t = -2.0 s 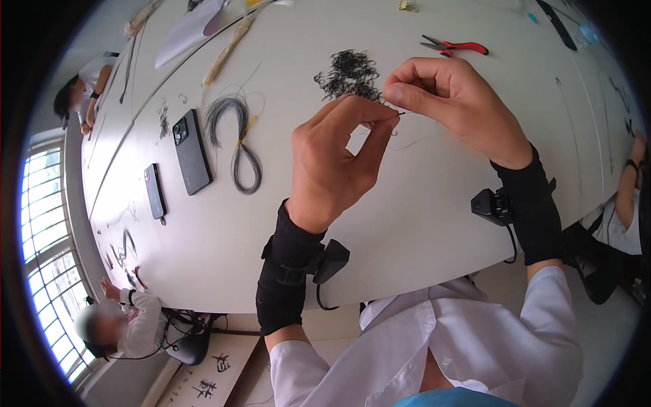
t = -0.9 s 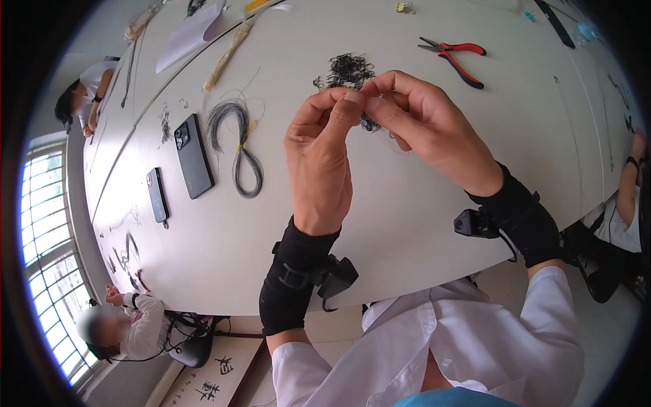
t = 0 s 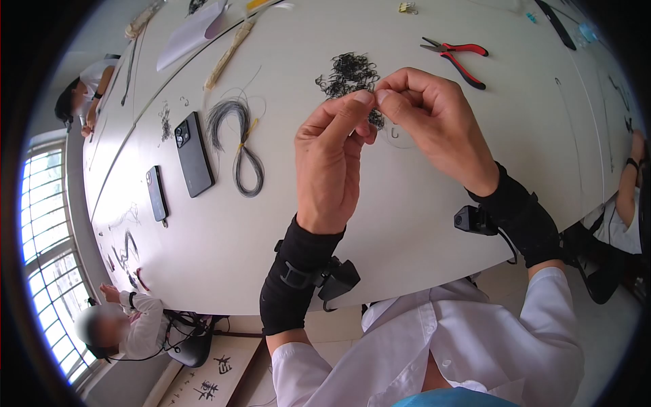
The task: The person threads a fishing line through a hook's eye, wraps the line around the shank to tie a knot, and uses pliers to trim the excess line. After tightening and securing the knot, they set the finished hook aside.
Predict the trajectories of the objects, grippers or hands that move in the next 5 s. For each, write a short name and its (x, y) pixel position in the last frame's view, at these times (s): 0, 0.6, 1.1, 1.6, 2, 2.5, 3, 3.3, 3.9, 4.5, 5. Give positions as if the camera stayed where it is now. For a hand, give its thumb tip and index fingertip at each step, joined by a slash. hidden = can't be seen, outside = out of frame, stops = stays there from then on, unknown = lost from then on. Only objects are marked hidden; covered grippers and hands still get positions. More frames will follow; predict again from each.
red and black pliers: (454, 54) (454, 54) (454, 54) (449, 50) (455, 43) (417, 118) (445, 74) (552, 34) (489, 122) (422, 113) (492, 71)
thin fishing line strand: (399, 147) (398, 143) (382, 119) (444, 126) (440, 127) (396, 125) (391, 65) (451, 43) (415, 102) (479, 83) (418, 49)
left hand: (352, 100)/(368, 99) (356, 98)/(370, 100) (337, 85)/(350, 95) (379, 104)/(382, 107) (373, 102)/(376, 107) (361, 97)/(367, 103) (367, 101)/(371, 106) (364, 101)/(369, 108) (369, 102)/(369, 104) (363, 102)/(368, 102) (357, 99)/(366, 105)
right hand: (379, 98)/(379, 104) (379, 102)/(379, 112) (399, 126)/(404, 131) (457, 62)/(459, 40) (457, 51)/(466, 44) (413, 126)/(425, 108) (446, 81)/(454, 78) (550, 36)/(545, 43) (495, 114)/(484, 134) (426, 110)/(432, 131) (499, 53)/(488, 80)

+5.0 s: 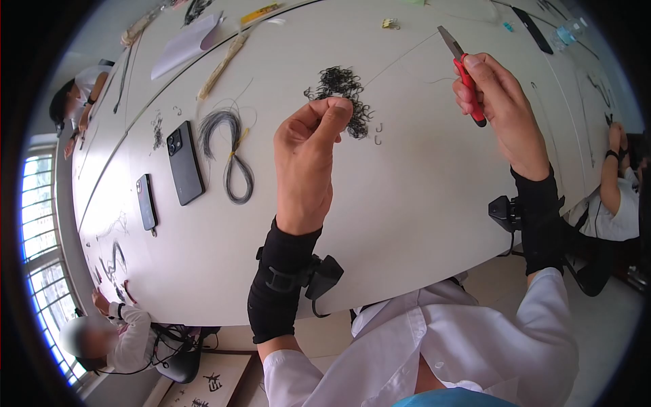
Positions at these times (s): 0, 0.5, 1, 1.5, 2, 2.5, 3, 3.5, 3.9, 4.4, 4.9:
red and black pliers: (464, 73) (466, 89) (446, 100) (399, 85) (407, 98) (400, 103) (412, 124) (396, 140) (401, 138) (392, 142) (395, 138)
black fishing hook: hidden hidden hidden (374, 107) (391, 126) (394, 139) (362, 111) (356, 104) (355, 107) (353, 104) (349, 104)
thin fishing line strand: (399, 59) (397, 84) (396, 82) (460, 74) (442, 74) (437, 75) (433, 76) (427, 77) stops
left hand: (345, 104)/(352, 110) (335, 98)/(347, 107) (331, 100)/(344, 99) (358, 108)/(372, 109) (375, 129)/(379, 106) (374, 146)/(383, 130) (344, 118)/(344, 108) (343, 116)/(342, 106) (337, 116)/(336, 104) (343, 115)/(341, 107) (333, 116)/(330, 105)
right hand: (470, 58)/(462, 84) (463, 86)/(463, 99) (440, 126)/(440, 117) (385, 109)/(380, 102) (410, 120)/(391, 127) (408, 123)/(396, 135) (421, 122)/(403, 148) (398, 150)/(391, 168) (402, 147)/(397, 166) (390, 154)/(386, 168) (395, 148)/(392, 167)

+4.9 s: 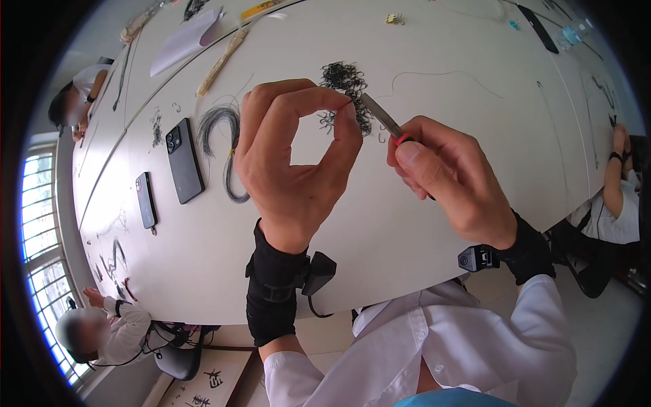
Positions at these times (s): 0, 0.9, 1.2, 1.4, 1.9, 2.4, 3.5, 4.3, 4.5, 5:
red and black pliers: (400, 137) (394, 141) (425, 102) (419, 92) (421, 96) (393, 183) (398, 185) stops
black fishing hook: (352, 101) (354, 101) (372, 99) (393, 120) (395, 129) (367, 97) (402, 129) (463, 110) hidden hidden
thin fishing line strand: (432, 72) (432, 73) (448, 72) (456, 71) (456, 73) (433, 73) (436, 74) (448, 76) (531, 122) hidden
left hand: (335, 112)/(332, 101) (335, 113)/(336, 100) (355, 113)/(352, 101) (376, 133)/(378, 117) (368, 136)/(372, 121) (357, 109)/(349, 102) (384, 138)/(384, 125) (385, 139)/(396, 133) (389, 141)/(401, 135) (455, 237)/(467, 232)
right hand: (400, 148)/(396, 167) (392, 154)/(387, 171) (414, 118)/(396, 119) (410, 119)/(391, 110) (409, 120)/(394, 118) (398, 196)/(401, 178) (412, 136)/(420, 123) (471, 117)/(468, 120) (624, 138)/(617, 125) unknown

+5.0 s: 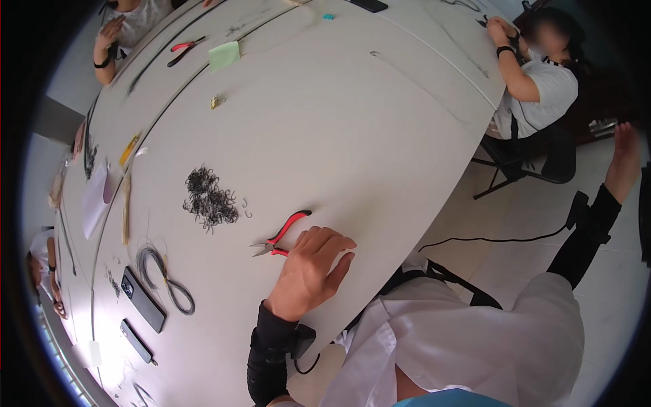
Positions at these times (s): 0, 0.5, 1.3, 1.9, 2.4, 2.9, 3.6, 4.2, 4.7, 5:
left hand: (346, 256)/(350, 247) (346, 251)/(351, 243) (342, 248)/(346, 241) (342, 248)/(346, 241) (342, 248)/(345, 241) (344, 247)/(347, 240) (180, 323)/(174, 315) (167, 314)/(166, 302) (173, 314)/(168, 310) (173, 313)/(167, 308)
right hand: (633, 133)/(627, 121) (457, 54)/(459, 56) (378, 48)/(382, 46) (378, 52)/(382, 53) (378, 55)/(372, 53) (348, 72)/(346, 71) (199, 291)/(197, 285) (185, 306)/(186, 304) (181, 304)/(183, 299) (182, 303)/(184, 299)

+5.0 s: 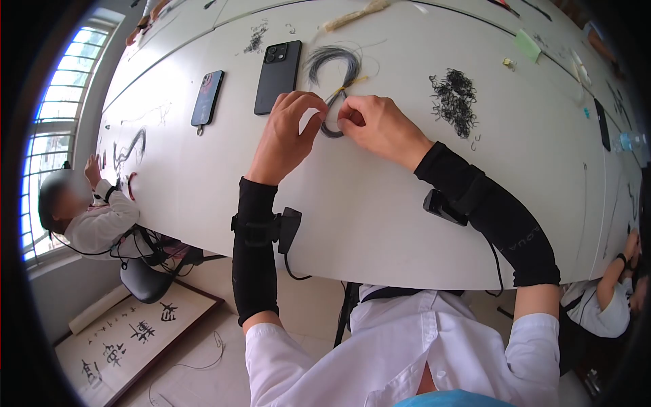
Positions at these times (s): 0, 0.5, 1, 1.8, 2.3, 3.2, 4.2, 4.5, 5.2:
red and black pliers: (489, 187) (489, 187) (489, 187) (489, 187) (519, 171) (548, 164) stops
thin fishing line strand: hidden hidden hidden (416, 226) (416, 226) (466, 210) (510, 174) (501, 175) (492, 176)
black fishing hook: hidden hidden hidden hidden hidden hidden (460, 110) (468, 103) (478, 101)
left hand: (321, 117)/(324, 108) (321, 119)/(324, 111) (333, 100)/(345, 91) (351, 98)/(362, 88) (419, 127)/(429, 117) (490, 168)/(487, 173) (454, 114)/(459, 108) (464, 103)/(465, 100) (479, 106)/(475, 89)
right hand: (345, 122)/(347, 122) (342, 121)/(346, 118) (337, 136)/(339, 134) (473, 216)/(473, 211) (515, 188)/(516, 186) (507, 177)/(506, 166) (528, 89)/(513, 92) (509, 92)/(497, 96) (488, 102)/(480, 111)

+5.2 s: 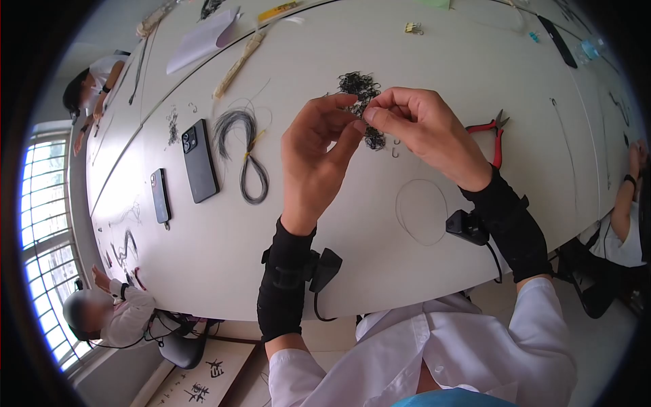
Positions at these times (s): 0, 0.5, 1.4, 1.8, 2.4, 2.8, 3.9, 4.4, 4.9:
thin fishing line strand: (419, 184) (418, 184) (418, 184) (418, 183) (418, 184) (418, 185) (410, 183) (384, 168) (370, 194)
black fishing hook: (360, 115) (363, 111) (359, 112) (358, 112) (361, 114) (364, 120) (332, 142) (269, 240) (341, 210)
left hand: (361, 122)/(354, 100) (353, 115)/(360, 114) (343, 110)/(354, 114) (346, 110)/(357, 115) (350, 112)/(358, 119) (368, 124)/(367, 132) (324, 141)/(334, 150) (266, 243)/(264, 242) (331, 215)/(329, 213)
right hand: (370, 111)/(371, 122) (368, 105)/(369, 118) (366, 114)/(364, 124) (366, 116)/(363, 126) (368, 116)/(366, 123) (372, 118)/(369, 117) (382, 121)/(375, 122) (519, 72)/(497, 62) (406, 145)/(385, 135)

